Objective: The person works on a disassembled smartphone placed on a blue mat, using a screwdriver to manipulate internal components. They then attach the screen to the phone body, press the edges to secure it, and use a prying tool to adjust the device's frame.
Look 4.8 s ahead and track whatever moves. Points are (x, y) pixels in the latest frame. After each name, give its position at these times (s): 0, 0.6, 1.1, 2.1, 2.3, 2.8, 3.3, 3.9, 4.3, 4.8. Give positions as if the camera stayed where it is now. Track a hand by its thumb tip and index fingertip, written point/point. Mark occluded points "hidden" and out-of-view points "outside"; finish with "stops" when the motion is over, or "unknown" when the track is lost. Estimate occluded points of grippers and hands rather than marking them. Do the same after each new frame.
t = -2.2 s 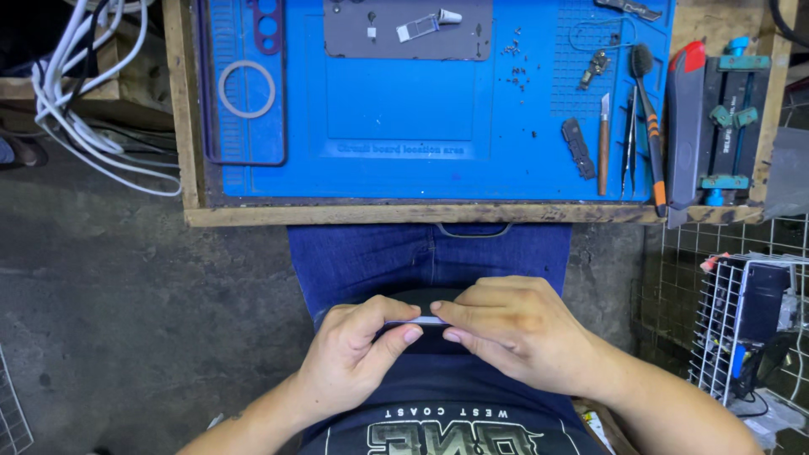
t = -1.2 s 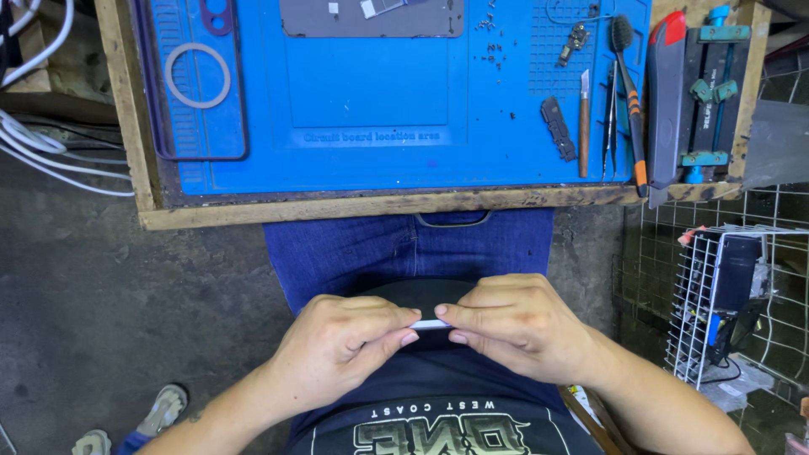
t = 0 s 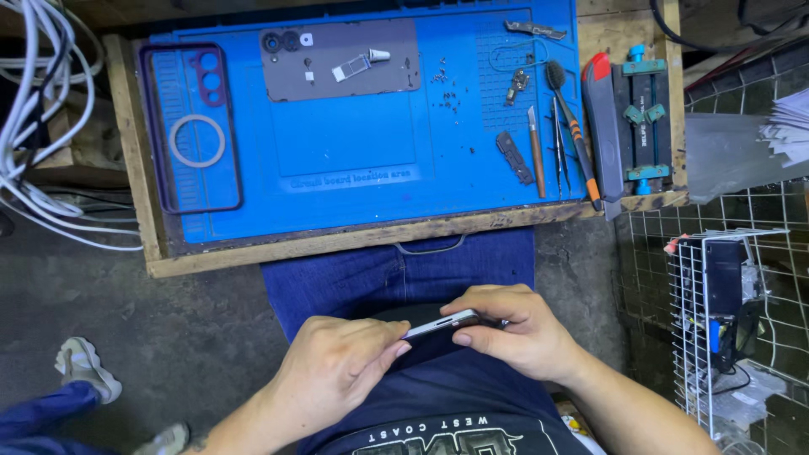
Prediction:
purple smartphone with loose screen: (432, 326) (424, 309) (404, 309) (406, 293) (401, 292) (401, 287) (378, 344) (374, 356) (371, 357) (363, 351)
left hand: (408, 348)/(406, 331) (399, 324)/(431, 294) (364, 298)/(433, 260) (398, 301)/(417, 248) (399, 301)/(412, 254) (407, 319)/(408, 279) (383, 364)/(393, 332) (390, 369)/(385, 353) (393, 373)/(380, 353) (387, 362)/(378, 347)
right hand: (460, 337)/(446, 313) (454, 318)/(435, 286) (453, 265)/(455, 251) (467, 259)/(458, 244) (441, 272)/(447, 240) (432, 270)/(415, 256) (412, 347)/(400, 329) (402, 344)/(393, 338) (395, 350)/(407, 344) (395, 354)/(389, 340)

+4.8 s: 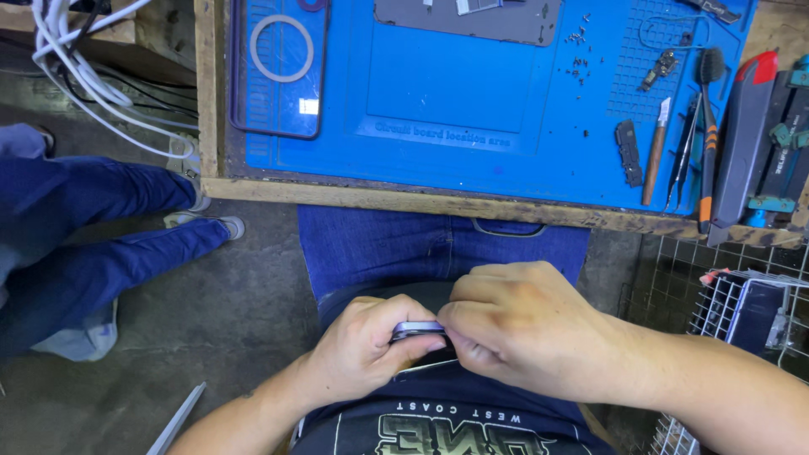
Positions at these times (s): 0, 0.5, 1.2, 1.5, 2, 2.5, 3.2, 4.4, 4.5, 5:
purple smartphone with loose screen: (421, 332) (418, 328) (430, 331) (442, 334) (463, 341) (501, 334) (514, 337) (520, 321) (520, 322) (526, 333)
left hand: (440, 348)/(432, 329) (428, 330)/(421, 317) (435, 338)/(437, 322) (432, 340)/(433, 329) (446, 352)/(457, 341) (483, 346)/(476, 333) (482, 355)/(489, 340) (461, 360)/(468, 339) stops
right hand: (462, 347)/(462, 332) (451, 334)/(438, 317) (472, 340)/(462, 323) (495, 343)/(488, 322) (521, 351)/(511, 330) (543, 346)/(531, 327) (553, 342)/(537, 326) (581, 333)/(580, 314) (581, 335)/(585, 316) (585, 358)/(601, 312)

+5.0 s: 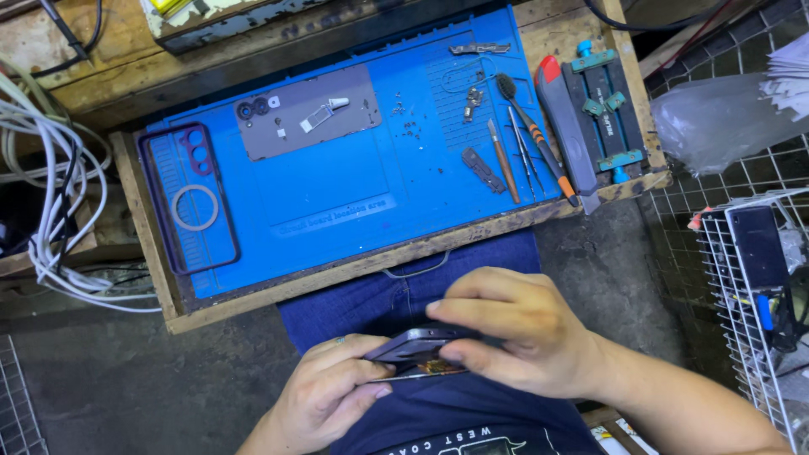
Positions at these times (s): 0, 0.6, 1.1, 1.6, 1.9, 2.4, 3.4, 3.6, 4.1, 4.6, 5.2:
purple smartphone with loose screen: (417, 350) (403, 333) (386, 347) (389, 351) (392, 342) (397, 335) (395, 323) (394, 320) (390, 310) (395, 331) (402, 330)
left hand: (389, 391)/(382, 376) (379, 375)/(371, 365) (353, 334)/(377, 318) (370, 320)/(403, 313) (373, 312)/(397, 313) (376, 306)/(394, 310) (374, 293)/(395, 302) (377, 289)/(393, 300) (364, 288)/(390, 289) (375, 302)/(401, 300) (384, 303)/(409, 301)
right hand: (449, 353)/(440, 311) (445, 322)/(446, 309) (453, 305)/(431, 271) (448, 316)/(437, 306) (450, 305)/(441, 297) (450, 319)/(434, 305) (414, 367)/(392, 357) (412, 368)/(389, 355) (395, 400)/(375, 390) (455, 311)/(442, 298) (443, 337)/(437, 322)

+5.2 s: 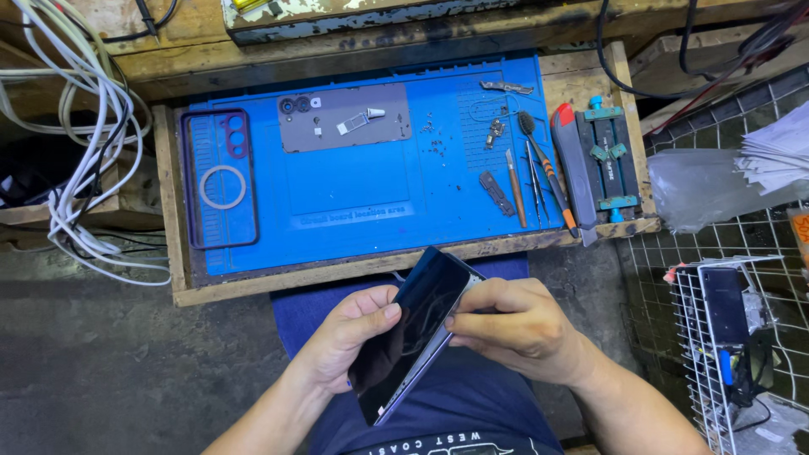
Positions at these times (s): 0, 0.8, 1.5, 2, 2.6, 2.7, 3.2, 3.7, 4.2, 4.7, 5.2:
purple smartphone with loose screen: (411, 334) (424, 322) (428, 331) (418, 340) (389, 269) (384, 260) (398, 275) (394, 254) (336, 216) (338, 218) (357, 227)
silver precision screwdriver: hidden hidden hidden (537, 292) (500, 304) hidden hidden hidden hidden hidden hidden
left hand: (395, 308)/(416, 310) (405, 345)/(404, 297) (416, 343)/(418, 309) (389, 350)/(396, 325) (382, 264)/(378, 233) (376, 261)/(372, 230) (386, 279)/(386, 242) (400, 318)/(371, 256) (325, 213)/(337, 214) (309, 200)/(347, 206) (302, 212)/(353, 202)
right hand: (451, 343)/(449, 326) (483, 301)/(465, 279) (467, 310)/(452, 292) (474, 371)/(460, 343) (423, 338)/(390, 322) (426, 346)/(404, 321) (412, 274)/(401, 237) (395, 268)/(398, 241) (385, 287)/(374, 247) (383, 264)/(381, 246) (393, 272)/(397, 248)

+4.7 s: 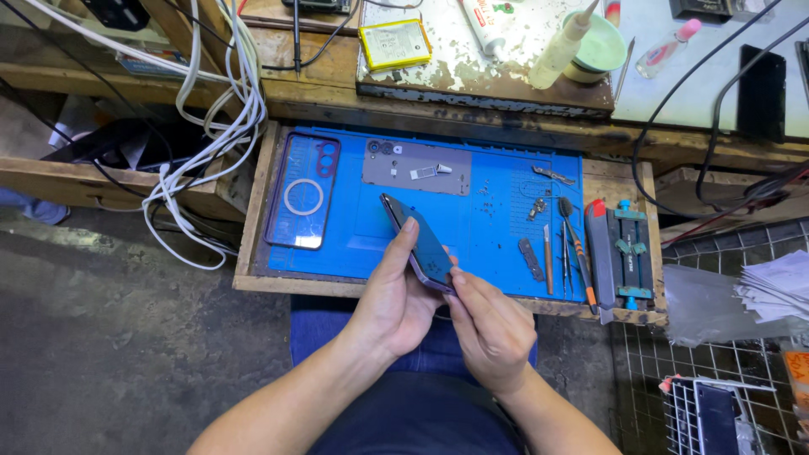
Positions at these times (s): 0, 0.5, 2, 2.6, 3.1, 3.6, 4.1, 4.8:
purple smartphone with loose screen: (421, 245) (434, 255) (408, 214) (415, 239) (425, 245) (412, 243) stops
silver precision screwdriver: hidden hidden (510, 281) hidden hidden hidden (599, 379) (567, 293)
left hand: (403, 225)/(428, 239) (400, 231)/(442, 234) (401, 259)/(385, 227) (403, 272)/(402, 239) (407, 273)/(416, 237) (434, 301)/(432, 244) (449, 307)/(442, 244) (437, 299)/(432, 247)
right hand: (449, 291)/(457, 273) (457, 299)/(471, 277) (440, 263)/(437, 257) (500, 304)/(509, 302) (536, 345)/(539, 346) (560, 343)/(568, 343) (611, 358)/(611, 344) (541, 285)/(554, 273)

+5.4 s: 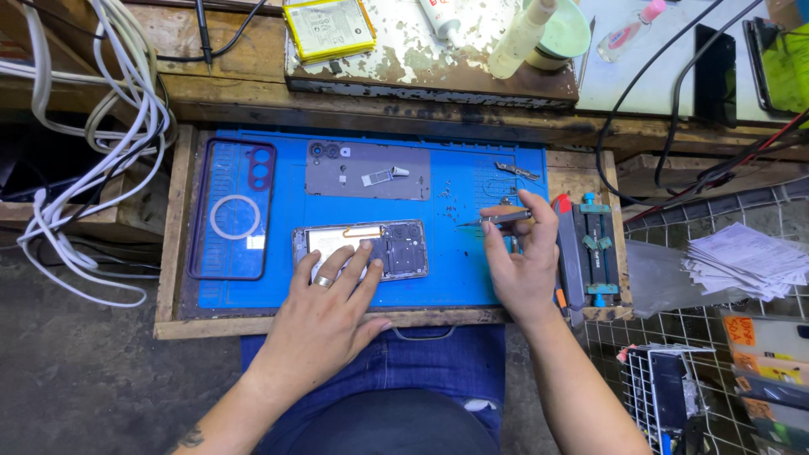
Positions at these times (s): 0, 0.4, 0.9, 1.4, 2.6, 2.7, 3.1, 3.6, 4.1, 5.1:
silver precision screwdriver: (503, 219) (533, 221) (543, 234) (508, 265) (402, 219) (354, 215) (289, 209) (277, 220) (271, 237) (276, 240)
left hand: (386, 326)/(374, 265) (444, 248)/(443, 245) (463, 243)/(458, 244) (411, 249)/(425, 261) (340, 246)/(349, 246) (311, 246)/(315, 240) (261, 253)/(283, 228) (261, 259)/(276, 228) (322, 319)/(285, 271) (327, 319)/(286, 266)
right hand: (488, 226)/(522, 192) (509, 224)/(556, 201) (523, 234)/(581, 215) (487, 270)/(560, 244) (381, 240)/(411, 190) (345, 230)/(357, 179) (288, 224)/(274, 183) (280, 232)/(267, 211) (267, 234)/(288, 218) (273, 233)/(289, 219)

